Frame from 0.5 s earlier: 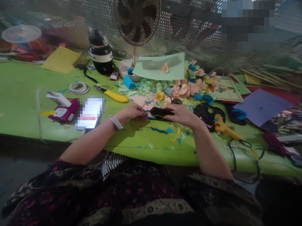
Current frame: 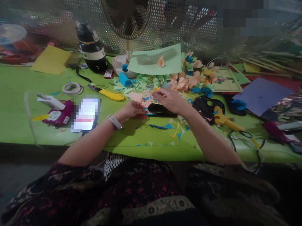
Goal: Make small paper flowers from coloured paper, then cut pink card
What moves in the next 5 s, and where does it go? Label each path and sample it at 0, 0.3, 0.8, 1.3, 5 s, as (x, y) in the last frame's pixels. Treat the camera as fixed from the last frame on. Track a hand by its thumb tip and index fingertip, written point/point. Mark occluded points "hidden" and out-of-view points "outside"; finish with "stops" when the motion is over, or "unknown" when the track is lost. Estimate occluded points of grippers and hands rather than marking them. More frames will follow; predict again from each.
right hand: (151, 93)/(153, 98) (141, 91)/(143, 91) (140, 97)/(141, 93) (141, 96)/(141, 95) unknown

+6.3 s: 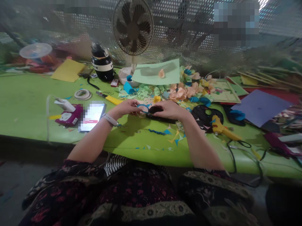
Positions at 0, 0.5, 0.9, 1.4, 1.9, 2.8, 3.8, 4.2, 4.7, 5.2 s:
blue and peach paper flower: (143, 108) (145, 105) (145, 101) (145, 101) (144, 100) (145, 103) (147, 104) (149, 105) (148, 106) (146, 105)
left hand: (145, 113)/(141, 110) (146, 104)/(142, 102) (145, 100)/(142, 99) (145, 100)/(141, 98) (145, 99)/(141, 98) (146, 101)/(142, 99) (148, 105)/(146, 101) (149, 112)/(148, 103) (151, 113)/(149, 102) (151, 112)/(149, 101)
right hand: (153, 115)/(152, 113) (151, 105)/(151, 106) (150, 105)/(150, 105) (149, 106)/(149, 106) (149, 105)/(149, 106) (149, 107)/(150, 107) (150, 109)/(150, 104) (152, 110)/(150, 104) (151, 110)/(149, 105) (148, 108)/(149, 107)

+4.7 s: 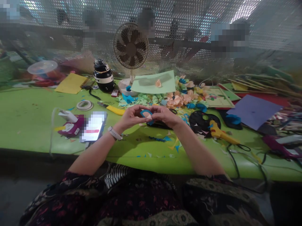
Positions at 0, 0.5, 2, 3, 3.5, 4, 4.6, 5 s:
blue and peach paper flower: (147, 114) (145, 113) (145, 108) stops
left hand: (151, 121)/(148, 111) (150, 120)/(147, 109) (142, 108)/(144, 104) (145, 110)/(145, 107) stops
right hand: (150, 118)/(148, 113) (147, 117)/(148, 115) (147, 111)/(149, 111) (150, 111)/(150, 111) (150, 111)/(149, 107) (149, 111)/(149, 106) (149, 110)/(153, 104) (149, 111)/(148, 108)

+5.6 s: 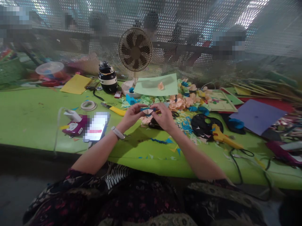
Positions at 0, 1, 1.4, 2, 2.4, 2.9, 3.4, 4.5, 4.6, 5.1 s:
left hand: (148, 112)/(147, 108) (146, 109)/(144, 105) (147, 110)/(146, 108) (149, 114)/(150, 111) (145, 107)/(144, 104) (145, 107)/(144, 106) (145, 110)/(145, 104) stops
right hand: (152, 112)/(150, 110) (149, 113)/(146, 107) (151, 111)/(147, 111) (151, 111)/(149, 112) (153, 109)/(151, 110) (152, 109)/(151, 110) (152, 110)/(149, 110) (153, 106)/(153, 108) (153, 106)/(153, 106) (152, 108)/(152, 107)

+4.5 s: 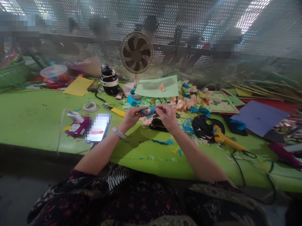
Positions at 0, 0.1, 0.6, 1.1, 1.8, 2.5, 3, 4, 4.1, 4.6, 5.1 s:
right hand: (153, 108)/(154, 109) (154, 107)/(154, 107) (153, 109)/(153, 109) (154, 108)/(153, 109) (153, 112)/(153, 108) (154, 113)/(151, 111) (154, 114)/(148, 112) (153, 116)/(147, 114) (153, 116)/(147, 114) (150, 120)/(144, 113) (138, 127)/(143, 107)

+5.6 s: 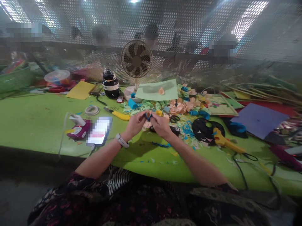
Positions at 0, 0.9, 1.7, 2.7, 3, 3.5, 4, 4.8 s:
blue and peach paper flower: (148, 116) (148, 115) (148, 115) (148, 114) (146, 113) (142, 128) stops
left hand: (146, 117)/(150, 112) (148, 116)/(148, 114) (147, 114)/(145, 112) (148, 115)/(143, 117) (145, 112)/(142, 112) (141, 126)/(139, 124) (140, 126)/(139, 126) (139, 122)/(137, 123)
right hand: (151, 118)/(146, 117) (150, 116)/(149, 117) (150, 117)/(151, 112) (151, 115)/(151, 114) (151, 115)/(151, 112) (158, 110)/(160, 111) (159, 111)/(161, 113) (164, 109)/(165, 110)

